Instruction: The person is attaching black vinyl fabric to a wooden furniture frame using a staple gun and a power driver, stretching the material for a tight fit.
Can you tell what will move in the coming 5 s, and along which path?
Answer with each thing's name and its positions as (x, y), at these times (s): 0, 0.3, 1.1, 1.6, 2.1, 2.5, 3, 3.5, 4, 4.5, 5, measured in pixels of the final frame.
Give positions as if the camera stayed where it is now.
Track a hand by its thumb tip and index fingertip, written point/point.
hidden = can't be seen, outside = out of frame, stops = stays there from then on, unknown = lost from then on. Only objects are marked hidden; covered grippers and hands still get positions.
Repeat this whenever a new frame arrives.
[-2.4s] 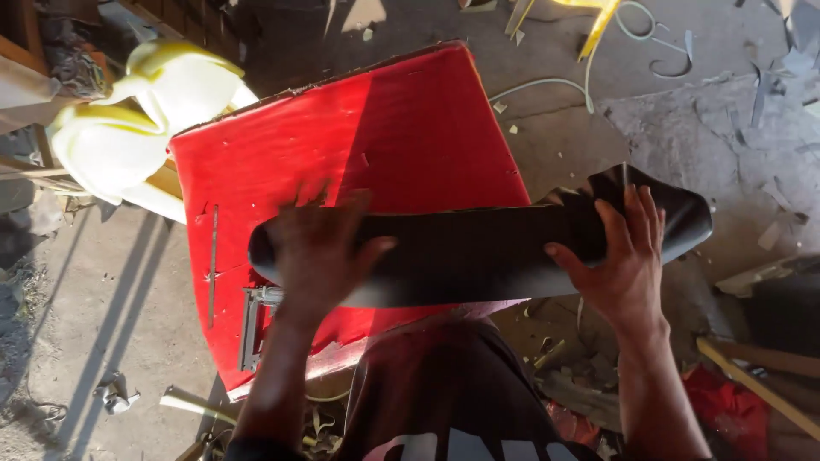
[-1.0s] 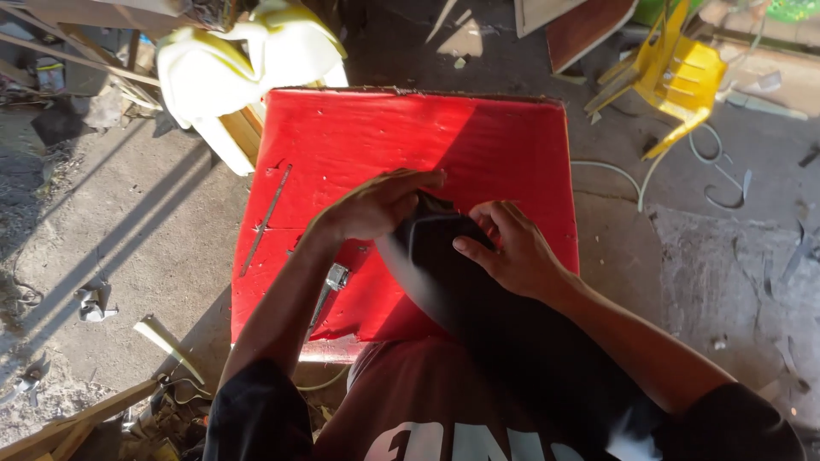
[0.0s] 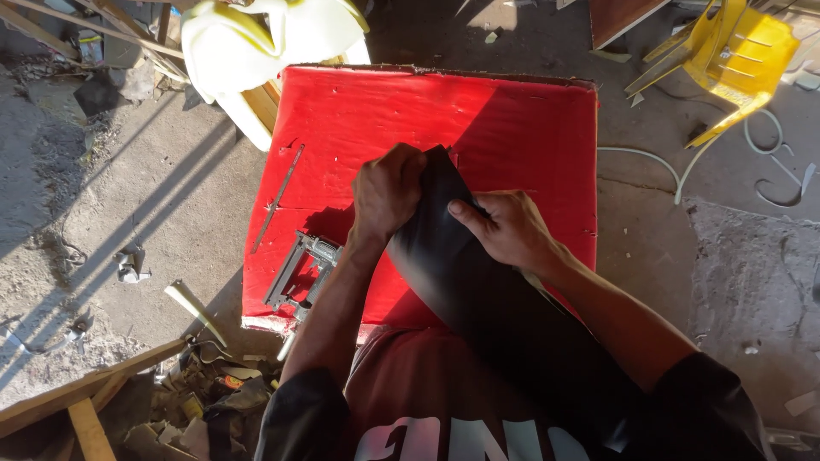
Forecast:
black vinyl-covered wooden panel: (512, 307) (513, 289) (517, 278) (448, 318) (404, 318) (415, 307) (419, 290) (415, 285) (421, 295) (407, 292) (416, 292)
left hand: (419, 156)/(417, 163) (428, 142)/(429, 149) (414, 184)/(397, 141) (380, 234)/(385, 202) (370, 230)/(373, 228) (363, 229)/(379, 199) (384, 199)/(386, 202) (372, 193)/(379, 195) (372, 187)/(378, 176) (379, 212)/(386, 204) (393, 202)/(401, 193)
right hand: (453, 201)/(497, 226) (463, 185)/(502, 217) (482, 179)/(470, 182) (406, 216)/(414, 221) (365, 240)/(400, 220) (407, 224)/(427, 224) (405, 214)/(429, 184) (437, 213)/(416, 177) (423, 205)/(425, 179) (407, 218)/(416, 175) (420, 234)/(445, 201)

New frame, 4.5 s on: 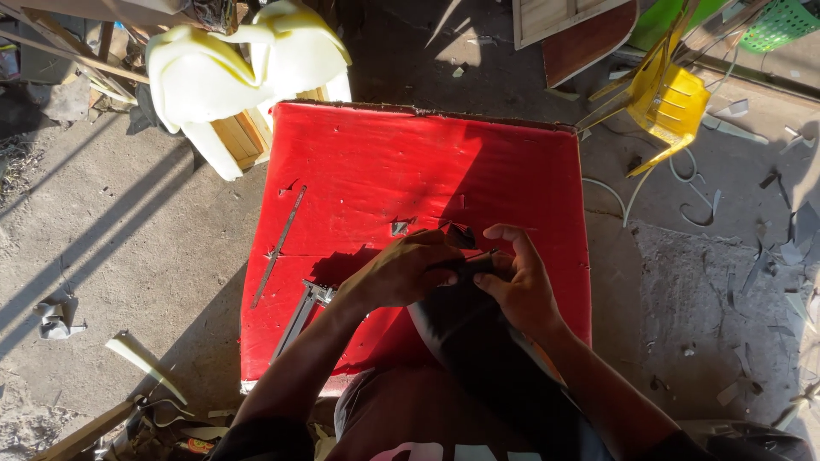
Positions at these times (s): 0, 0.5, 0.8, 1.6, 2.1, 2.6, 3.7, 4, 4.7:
black vinyl-covered wooden panel: (493, 359) (495, 356) (500, 360) (526, 339) (553, 317) (573, 297) (549, 311) (532, 329) (498, 344)
pneumatic staple gun: (307, 314) (307, 314) (307, 314) (307, 314) (307, 314) (307, 314) (307, 314) (307, 314) (306, 340)
left hand: (460, 278)/(461, 267) (464, 263)/(469, 253) (470, 259)/(461, 263) (478, 220)/(467, 224) (502, 177)/(498, 183) (580, 248)/(571, 204) (506, 185)/(487, 198) (462, 199)/(450, 213) (310, 362)/(297, 350)
right hand: (477, 278)/(484, 235) (485, 292)/(507, 257) (474, 294)/(508, 275) (516, 244)/(542, 284) (541, 236)/(553, 239) (543, 216)/(525, 198) (519, 232)/(544, 259) (492, 246)/(505, 275) (390, 329)/(420, 350)

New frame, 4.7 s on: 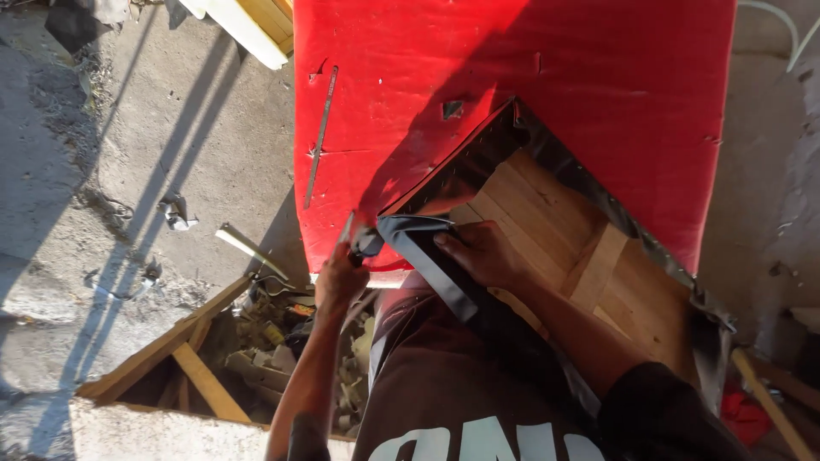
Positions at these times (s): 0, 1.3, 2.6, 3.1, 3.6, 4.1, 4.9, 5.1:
black vinyl-covered wooden panel: (570, 256) (553, 270) (558, 288) (557, 284) (550, 284) (550, 275) (547, 249) (543, 239)
pneumatic staple gun: (359, 242) (348, 350) (358, 236) (358, 236) (358, 236) (358, 236) (356, 213) (372, 213)
left hand: (365, 264)/(352, 251) (357, 398)/(351, 389) (419, 240)/(431, 222) (421, 232)/(440, 213) (462, 214)/(457, 213) (453, 182)/(452, 193) (382, 204)/(360, 200) (403, 236)/(367, 209)
right hand: (437, 238)/(473, 260) (397, 278)/(413, 285) (472, 206)/(485, 221) (484, 232)/(486, 220) (482, 205)/(485, 191) (463, 171)/(487, 185) (431, 192)/(464, 214) (425, 205)/(453, 227)

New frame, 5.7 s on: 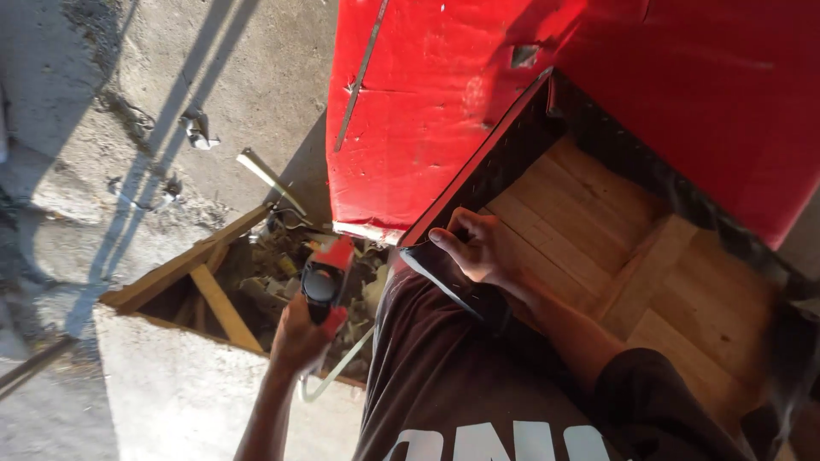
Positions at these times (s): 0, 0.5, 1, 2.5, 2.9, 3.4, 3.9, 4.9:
black vinyl-covered wooden panel: (621, 256) (603, 267) (605, 262) (644, 253) (610, 266) (588, 251) (694, 293) (688, 347)
pneumatic staple gun: (325, 279) (377, 291) (394, 261) (385, 191) (472, 154) (474, 230) (474, 230) hidden
left hand: (341, 311)/(326, 312) (364, 326)/(350, 329) (376, 303)/(358, 301) (382, 228)/(368, 214) (441, 176)/(432, 152) (438, 66)/(466, 75) outside outside
right hand: (434, 233)/(454, 244) (422, 245)/(444, 253) (419, 247)/(440, 252) (446, 231)/(455, 233) (809, 444)/(803, 450) outside outside outside

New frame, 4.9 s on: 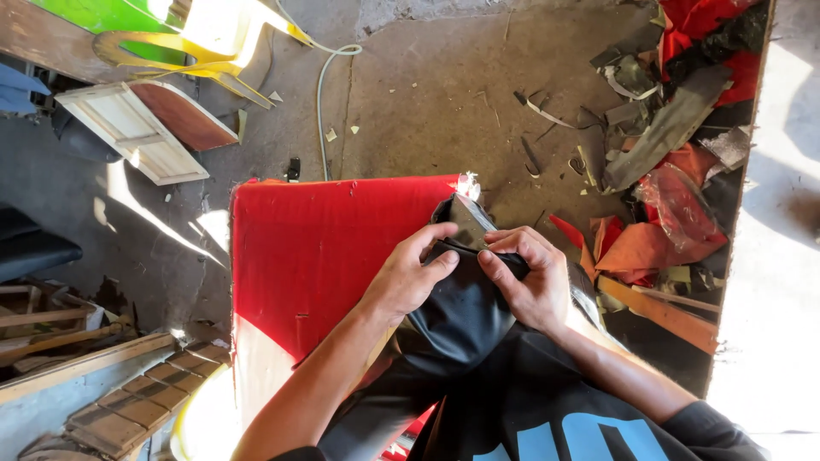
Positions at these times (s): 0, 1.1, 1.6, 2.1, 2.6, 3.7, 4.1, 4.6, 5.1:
black vinyl-covered wooden panel: (416, 333) (404, 316) (401, 329) (403, 353) (396, 345) (339, 332) (345, 340) (348, 344) (353, 348)
pneumatic staple gun: hidden hidden hidden hidden hidden (397, 444) (473, 393) (485, 366) (504, 347)
left hand: (462, 254)/(457, 224) (433, 205)/(442, 198) (484, 245)/(490, 240) (506, 281)/(504, 271) (372, 433)/(389, 426) (421, 444)/outside (490, 392)/(490, 400) (508, 363)/(507, 373) (526, 343)/(517, 362)
right hand: (479, 256)/(490, 257) (449, 223)/(472, 224) (492, 273)/(498, 231) (511, 302)/(503, 269) (502, 298)/(513, 289) (430, 304)/(427, 294) (422, 308)/(422, 303) stops

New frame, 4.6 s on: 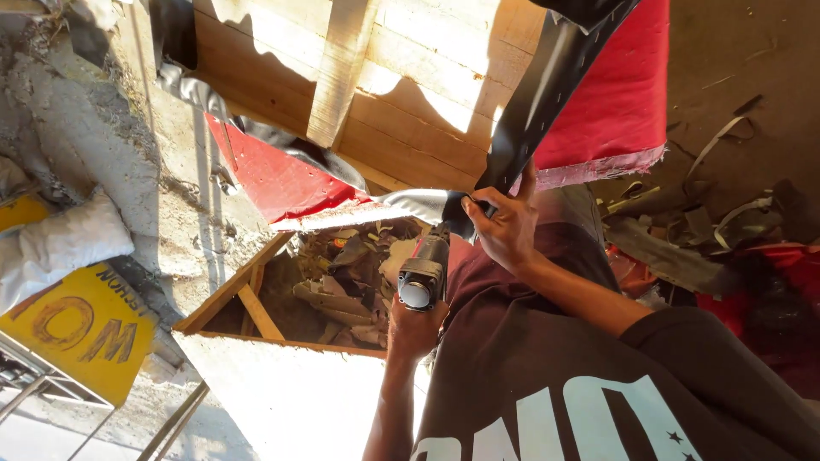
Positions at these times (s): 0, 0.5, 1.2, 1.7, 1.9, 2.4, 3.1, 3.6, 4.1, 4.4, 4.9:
black vinyl-covered wooden panel: (365, 70) (363, 82) (364, 91) (389, 65) (318, 74) (307, 60) (359, 185) (340, 199) (347, 212) (344, 194) (382, 173)
pneumatic staple gun: (423, 271) (448, 277) (478, 281) (416, 289) (380, 267) (324, 196) (320, 172) (240, 270) stops
left hand: (440, 308)/(430, 309) (465, 315)/(442, 305) (479, 316)/(471, 301) (427, 322)/(415, 312) (385, 304)/(368, 283) (346, 205)/(309, 198) (329, 190)/(317, 175) (290, 184)/(302, 130) (339, 185)/(344, 166) (444, 280)/(478, 215) (503, 191)/(486, 166)
right hand: (463, 201)/(473, 202) (468, 201)/(476, 203) (469, 204)/(473, 204) (474, 195)/(482, 181) (441, 221)/(437, 181) (370, 198)/(374, 155) (445, 262)/(459, 240) (415, 257)/(447, 222) (395, 253)/(425, 203) (473, 273)/(486, 267) (508, 197)/(568, 226)

